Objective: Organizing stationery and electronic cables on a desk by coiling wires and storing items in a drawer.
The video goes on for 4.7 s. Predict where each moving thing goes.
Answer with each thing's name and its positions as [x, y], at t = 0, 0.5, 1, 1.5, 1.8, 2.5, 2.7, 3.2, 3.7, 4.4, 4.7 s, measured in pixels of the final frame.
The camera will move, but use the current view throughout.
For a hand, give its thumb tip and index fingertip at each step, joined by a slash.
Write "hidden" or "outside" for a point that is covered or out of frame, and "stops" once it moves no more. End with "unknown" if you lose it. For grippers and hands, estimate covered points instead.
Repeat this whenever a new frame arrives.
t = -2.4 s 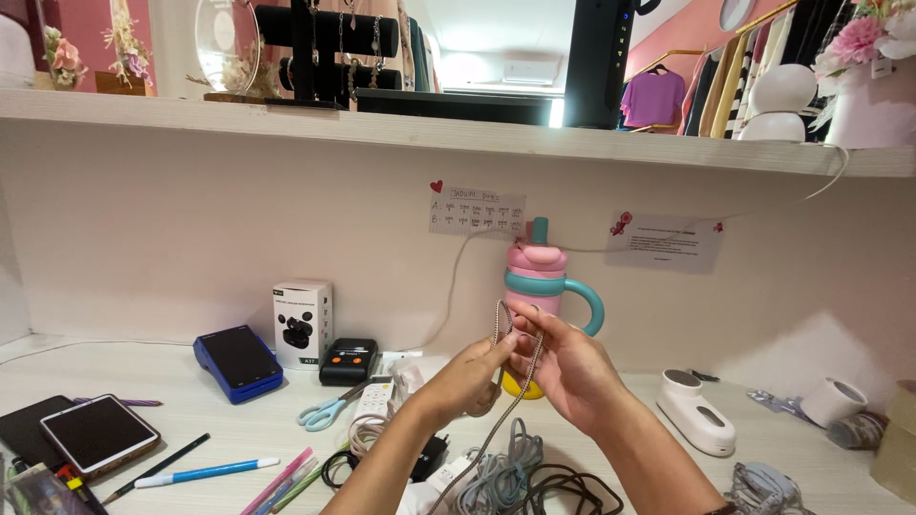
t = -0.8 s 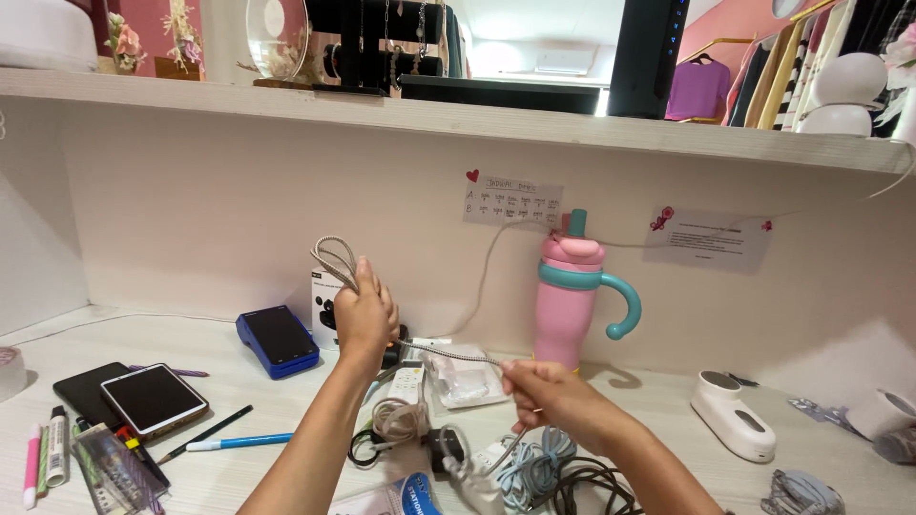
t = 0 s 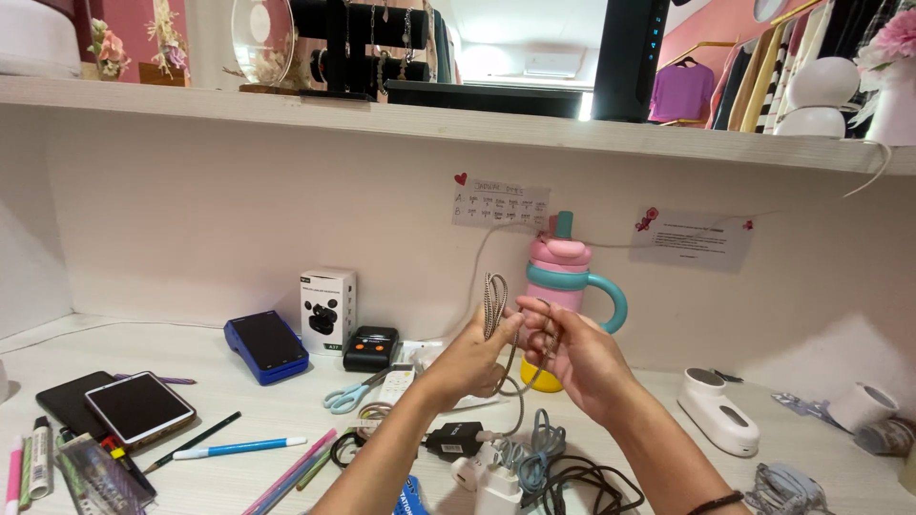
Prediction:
gray braided USB cable: [495, 318] [521, 341] [464, 308] [427, 283] [393, 268] [289, 268] [289, 271] [480, 324] [493, 334] [473, 333] [404, 328]
black power adapter: [455, 441] [455, 441] [455, 441] [457, 463] [497, 440] [512, 371] [512, 368] [519, 375] [524, 378] [512, 380] [525, 396]
left hand: [510, 319]/[514, 322] [549, 362]/[547, 375] [478, 290]/[489, 332] [432, 262]/[444, 302] [409, 249]/[419, 290] [279, 240]/[316, 264] [282, 246]/[317, 270] [496, 331]/[498, 349] [517, 363]/[490, 379] [493, 366]/[471, 372] [440, 347]/[438, 371]
right hand: [553, 302]/[520, 304] [539, 304]/[529, 318] [507, 358]/[505, 328] [494, 345]/[506, 381] [499, 318]/[509, 349] [479, 371]/[495, 392] [482, 367]/[495, 395] [484, 395]/[512, 356] [497, 380]/[506, 363] [483, 382]/[489, 361] [500, 377]/[516, 350]

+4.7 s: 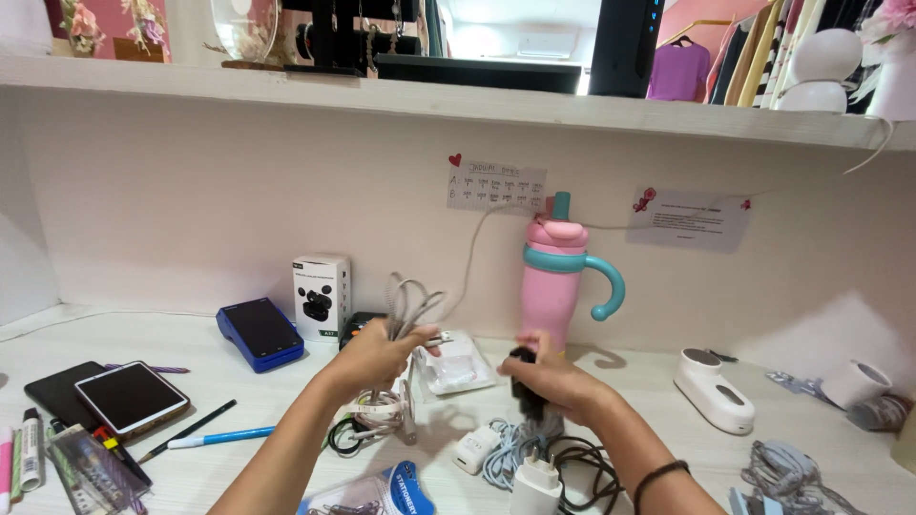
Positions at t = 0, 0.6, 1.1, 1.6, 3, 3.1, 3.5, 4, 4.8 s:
gray braided USB cable: [402, 318] [372, 341] [364, 330] [448, 314] [653, 345] [627, 364] [582, 407] [579, 427] [571, 438]
black power adapter: [527, 383] [450, 419] [464, 422] stops
beige flat USB cable: [384, 409] [384, 409] [384, 409] [384, 409] [384, 409] [384, 409] [384, 409] [384, 409] [407, 419]
left hand: [439, 336]/[437, 360] [407, 336]/[416, 366] [402, 321]/[424, 335] [482, 315]/[489, 328] [626, 378]/[596, 392] [597, 383]/[569, 393] [560, 443]/[542, 420] [569, 474]/[536, 432] [408, 418]/[406, 393]
right hand: [500, 365]/[516, 337] [434, 418]/[458, 394] [440, 339]/[443, 321] [486, 293]/[478, 294] [639, 300]/[632, 325] [615, 325]/[610, 344] [570, 406]/[558, 390] [567, 430]/[543, 402] [494, 372]/[501, 371]

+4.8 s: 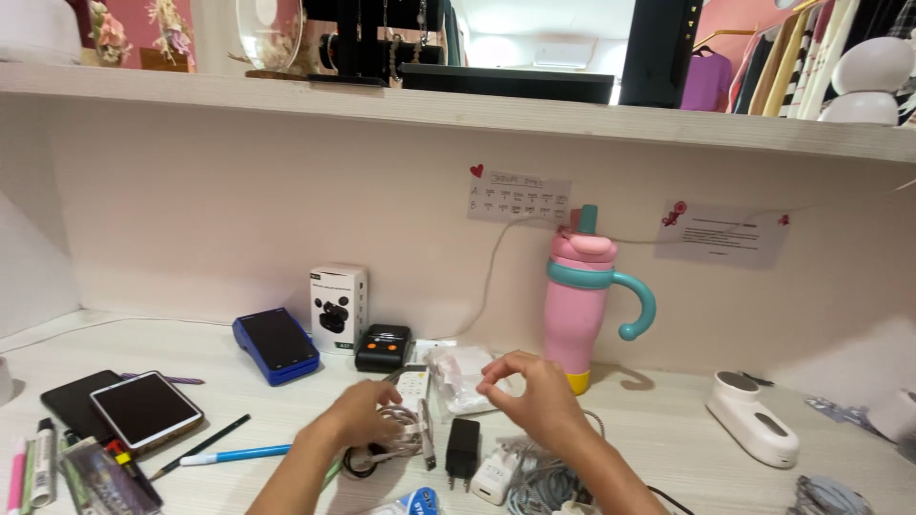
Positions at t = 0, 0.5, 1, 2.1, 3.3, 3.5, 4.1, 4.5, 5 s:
beige flat USB cable: [399, 431] [411, 402] [463, 350] [464, 290] [515, 333] [511, 326] [515, 314] [479, 278] [498, 277]
left hand: [396, 430]/[396, 404] [394, 397]/[392, 393] [446, 351]/[447, 342] [353, 249]/[348, 243] [478, 226]/[468, 222] [466, 244]/[455, 241] [512, 284]/[505, 285] [413, 264]/[424, 280] [472, 253]/[485, 243]
right hand: [483, 387]/[491, 385] [451, 399]/[453, 398] [454, 377]/[463, 318] [680, 349]/[657, 346] [540, 303]/[517, 304] [541, 306]/[527, 307] [561, 286]/[551, 297] [616, 264]/[599, 270] [505, 328]/[494, 317]

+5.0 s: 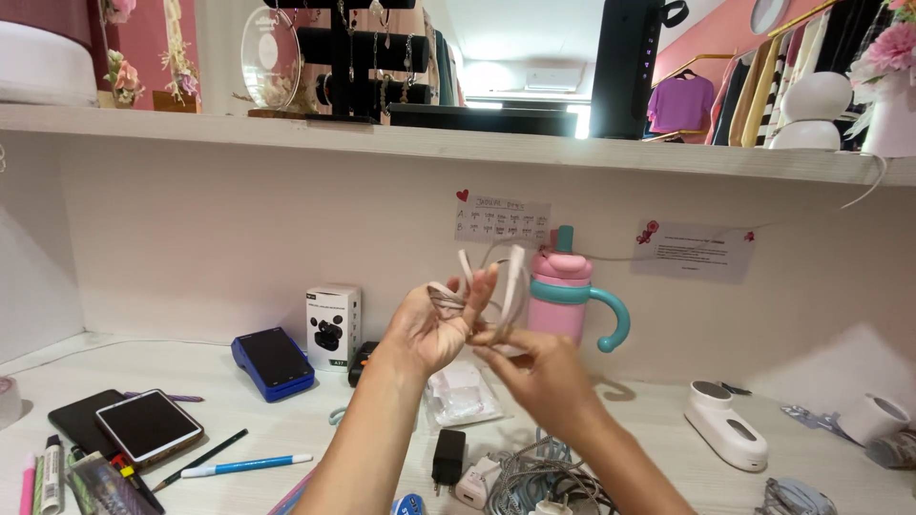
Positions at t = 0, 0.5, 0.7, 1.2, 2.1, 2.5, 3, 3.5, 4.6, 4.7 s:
beige flat USB cable: [481, 303] [450, 295] [446, 300] [500, 351] [475, 316] [465, 323] [479, 334] [419, 338] [401, 343] [422, 357]
left hand: [456, 282]/[467, 273] [442, 276]/[454, 298] [443, 270]/[428, 299] [484, 293]/[486, 345] [445, 262]/[466, 279] [344, 254]/[361, 278] [462, 281]/[461, 268] [411, 256]/[425, 270] [379, 242]/[394, 268] [402, 257]/[415, 271]
right hand: [483, 352]/[474, 341] [564, 330]/[547, 272] [554, 330]/[542, 258] [552, 316]/[532, 262] [500, 347]/[490, 321] [619, 351]/[601, 351] [512, 309]/[487, 308] [518, 313]/[496, 348] [468, 438]/[484, 455] [481, 397]/[485, 418]

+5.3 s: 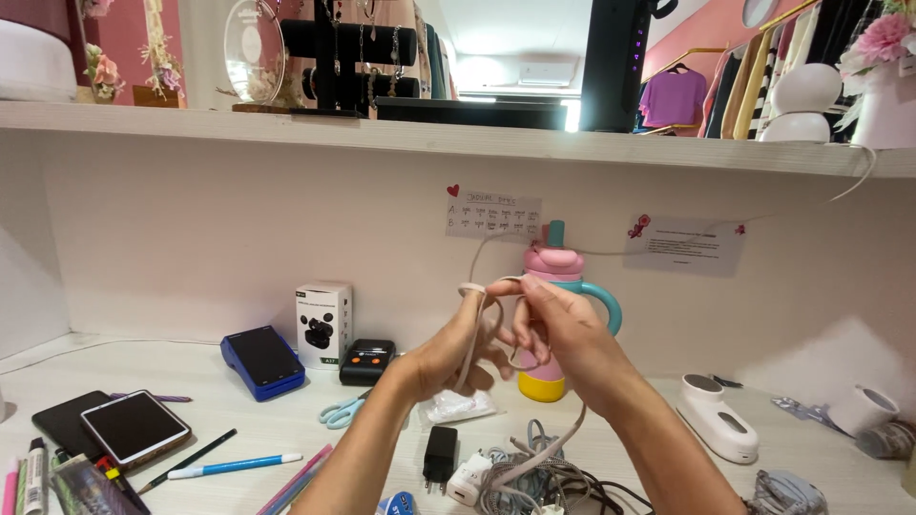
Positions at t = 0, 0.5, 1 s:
beige flat USB cable: [490, 322] [503, 327] [511, 322]
left hand: [480, 287]/[509, 343] [507, 304]/[503, 355] [546, 348]/[538, 341]
right hand: [536, 280]/[495, 294] [539, 280]/[494, 283] [531, 297]/[522, 305]

